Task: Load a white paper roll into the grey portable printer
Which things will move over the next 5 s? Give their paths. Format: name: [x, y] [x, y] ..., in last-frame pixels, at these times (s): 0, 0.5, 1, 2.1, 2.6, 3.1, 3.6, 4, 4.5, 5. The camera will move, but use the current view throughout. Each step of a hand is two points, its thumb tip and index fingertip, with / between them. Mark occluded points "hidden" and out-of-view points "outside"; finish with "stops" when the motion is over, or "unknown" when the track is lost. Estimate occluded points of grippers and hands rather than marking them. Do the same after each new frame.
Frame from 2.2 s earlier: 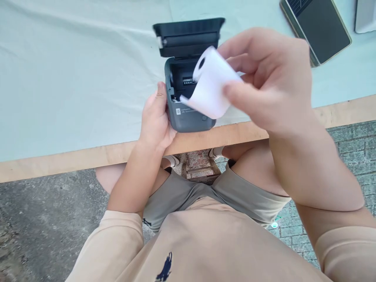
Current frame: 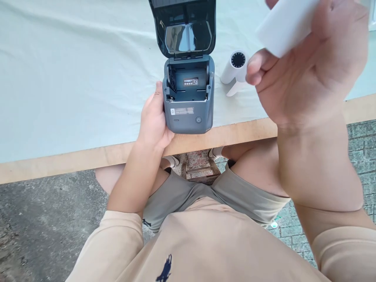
white paper roll with narrow core: [288, 23] [306, 25] [277, 59] stops
white paper roll with wide core: [234, 67] [234, 67] [234, 67] [206, 84] [199, 89] [189, 93] [197, 100] [197, 115] [195, 117] [196, 118]
left hand: [159, 77]/[182, 83] [158, 78]/[181, 84] [158, 77]/[182, 84] [161, 76]/[184, 82] [158, 77]/[181, 87] [166, 81]/[184, 81] [192, 115]/[186, 84] [194, 108]/[187, 86] [179, 85]/[190, 87] [180, 84]/[193, 86]
right hand: [307, 9]/outside [286, 43]/[303, 26] [255, 70]/[264, 36] [199, 88]/[192, 75] [202, 83]/[197, 85] [187, 126]/[196, 117] unknown

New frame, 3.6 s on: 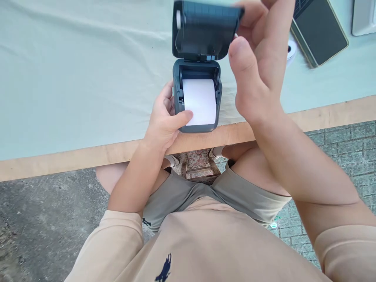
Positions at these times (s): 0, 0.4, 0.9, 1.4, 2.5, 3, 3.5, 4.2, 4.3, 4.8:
white paper roll with wide core: [199, 99] [200, 114] [197, 116] [198, 117] [199, 113] [198, 113] [199, 113] [200, 90] [200, 93] [207, 82]
left hand: [194, 113]/[189, 82] [197, 106]/[190, 84] [182, 83]/[192, 85] [184, 82]/[196, 84] [183, 82]/[211, 84] [168, 81]/[189, 80] [167, 79]/[184, 84] [170, 78]/[186, 82] [170, 78]/[186, 81] [172, 78]/[186, 75]

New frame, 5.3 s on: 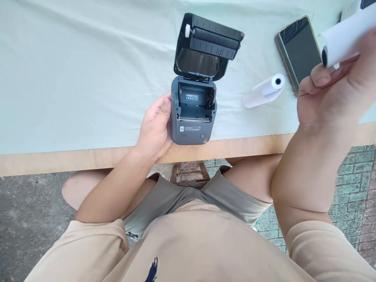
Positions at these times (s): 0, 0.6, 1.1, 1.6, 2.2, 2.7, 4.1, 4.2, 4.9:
white paper roll with narrow core: [265, 91] [265, 91] [265, 91] [265, 91] [258, 93] [274, 77] [198, 101] stops
white paper roll with wide core: [248, 82] [297, 55] [281, 70] stops

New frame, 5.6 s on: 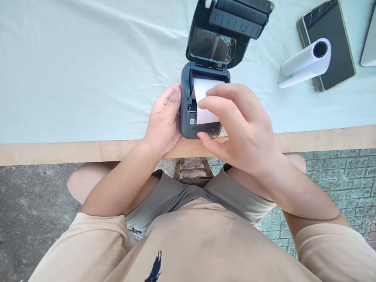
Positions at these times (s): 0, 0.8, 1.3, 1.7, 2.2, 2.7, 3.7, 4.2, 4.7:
white paper roll with narrow core: [207, 94] [206, 99] [207, 103] [205, 122] [204, 125] [206, 124] [209, 101] [209, 106] [328, 47]
left hand: [177, 85]/[195, 92] [190, 97]/[194, 90] [202, 122]/[192, 83] [200, 122]/[192, 89] [194, 97]/[198, 87] [175, 85]/[196, 89] [178, 87]/[198, 88] [182, 88]/[199, 93] [180, 85]/[201, 87]
right hand: [206, 126]/[194, 113] [207, 130]/[206, 133] [245, 75]/[273, 0] [235, 69]/[227, 70] [215, 105]/[216, 70] [215, 97]/[214, 68] [240, 64]/[254, 75] [217, 98]/[207, 93] [301, 59]/[293, 46]

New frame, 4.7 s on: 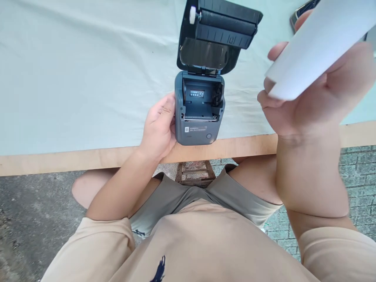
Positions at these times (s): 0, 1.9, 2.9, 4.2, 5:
white paper roll with narrow core: [317, 47] hidden hidden [235, 82] [235, 82]
white paper roll with wide core: hidden hidden [207, 95] [201, 112] [200, 131]
left hand: [172, 92]/[193, 93] [173, 95]/[189, 99] [173, 93]/[188, 99] [195, 126]/[188, 89] [188, 110]/[191, 97]

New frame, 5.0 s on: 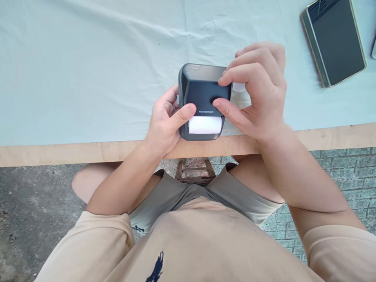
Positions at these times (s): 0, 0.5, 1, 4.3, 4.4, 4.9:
white paper roll with narrow core: [239, 87] [239, 87] [239, 87] [253, 69] [254, 66] [258, 48]
left hand: [196, 102]/[197, 91] [191, 111]/[195, 94] [175, 89]/[193, 91] [175, 83]/[195, 88] stops
right hand: [214, 99]/[216, 86] [210, 117]/[217, 66] [217, 110]/[217, 66] [257, 72]/[261, 50] [258, 71]/[258, 50] [268, 58]/[260, 34]

